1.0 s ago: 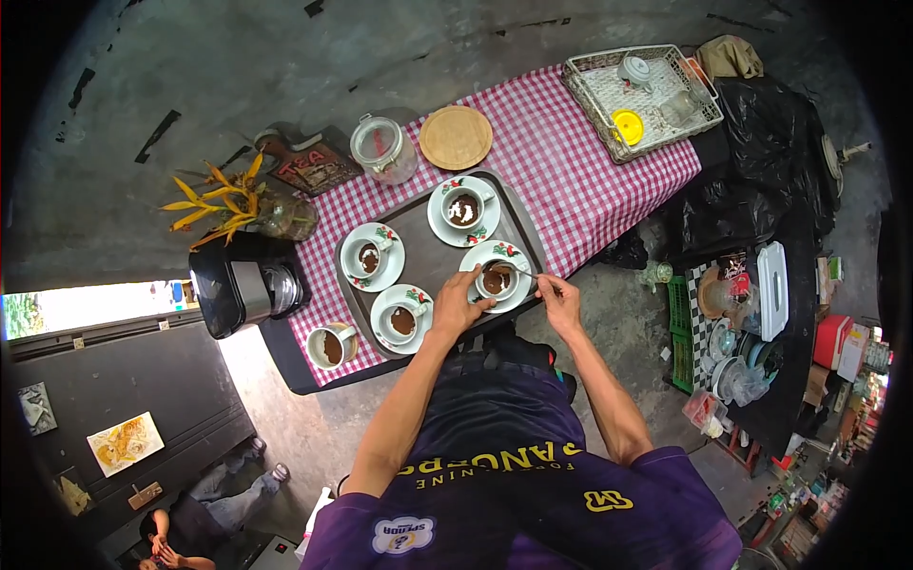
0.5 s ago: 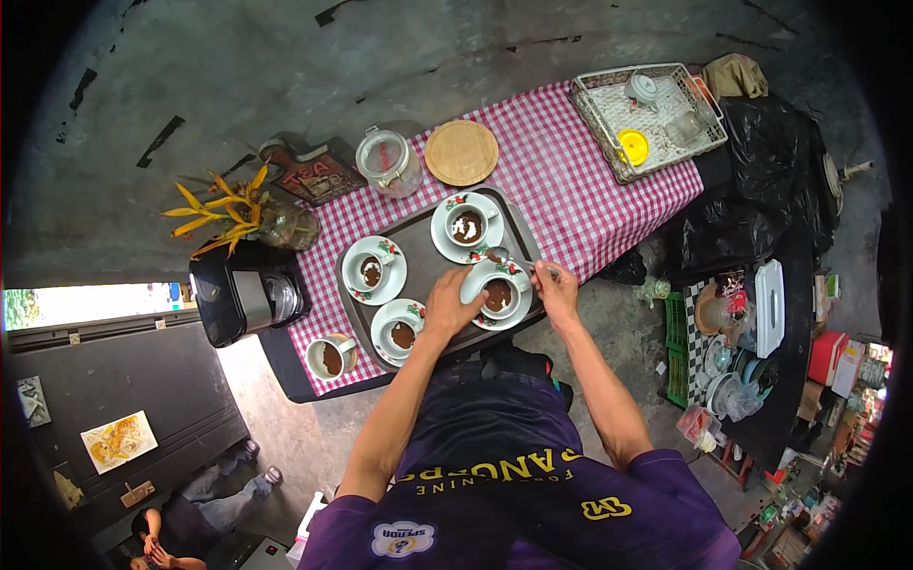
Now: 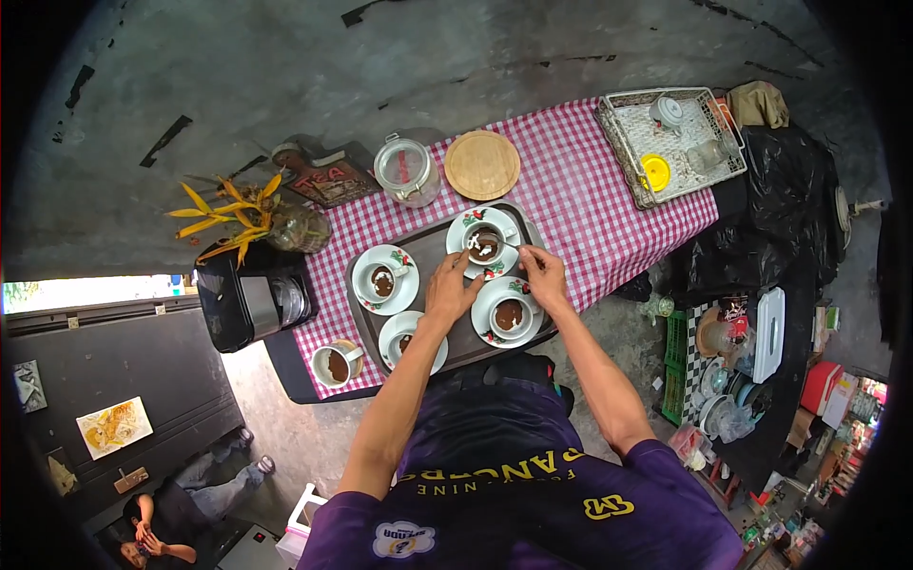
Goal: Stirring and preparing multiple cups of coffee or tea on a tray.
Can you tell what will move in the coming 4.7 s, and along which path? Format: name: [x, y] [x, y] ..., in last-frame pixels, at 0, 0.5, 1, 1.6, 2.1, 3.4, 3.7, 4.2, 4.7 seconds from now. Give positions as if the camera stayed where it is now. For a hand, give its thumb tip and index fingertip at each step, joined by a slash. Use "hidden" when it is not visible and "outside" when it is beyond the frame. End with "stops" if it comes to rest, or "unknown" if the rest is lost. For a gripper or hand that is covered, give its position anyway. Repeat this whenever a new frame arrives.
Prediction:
metal spoon: [509, 245] [507, 246] [504, 265] [361, 356] [356, 359] [494, 186] stops
left hand: [481, 277]/[466, 250] [485, 283]/[467, 250] [469, 311]/[450, 278] [354, 376]/[331, 358] [350, 372]/[328, 347] [444, 270]/[436, 266] [449, 258]/[438, 250] [412, 215]/[388, 191] [419, 207]/[377, 165]
right hand: [521, 249]/[519, 248] [519, 251]/[518, 249] [524, 265]/[518, 265] [385, 345]/[388, 344] [383, 353]/[384, 355] [506, 196]/[504, 199] [501, 197]/[500, 199] [509, 196]/[517, 194] [403, 186]/[413, 136]

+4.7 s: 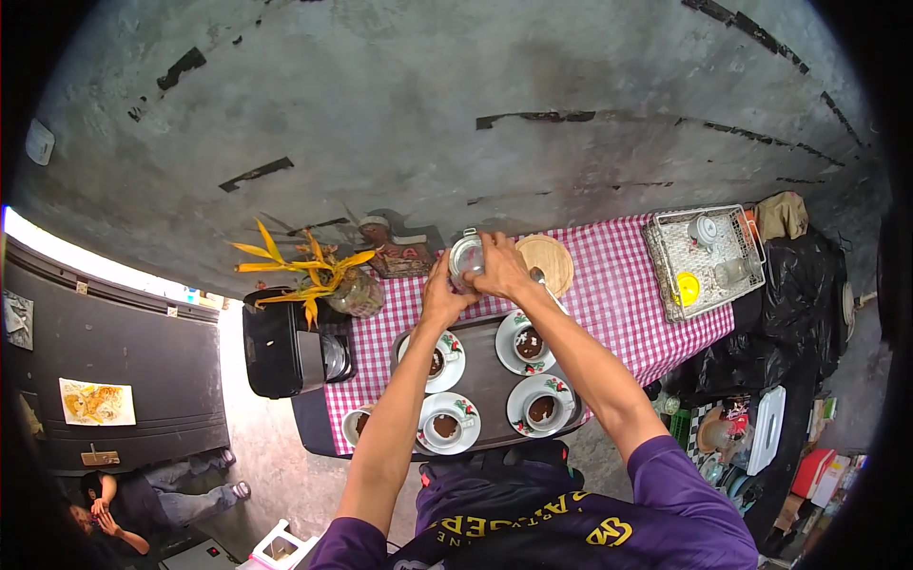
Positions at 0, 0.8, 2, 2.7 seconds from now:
glass jar with clip-top lid: [469, 262] [473, 271] [479, 282] [478, 284]
left hand: [477, 298]/[444, 248] [480, 296]/[458, 248] [481, 309]/[472, 249] [476, 310]/[471, 249]
right hand: [469, 276]/[484, 229] [457, 278]/[506, 254] [499, 274]/[507, 267] [504, 275]/[498, 272]

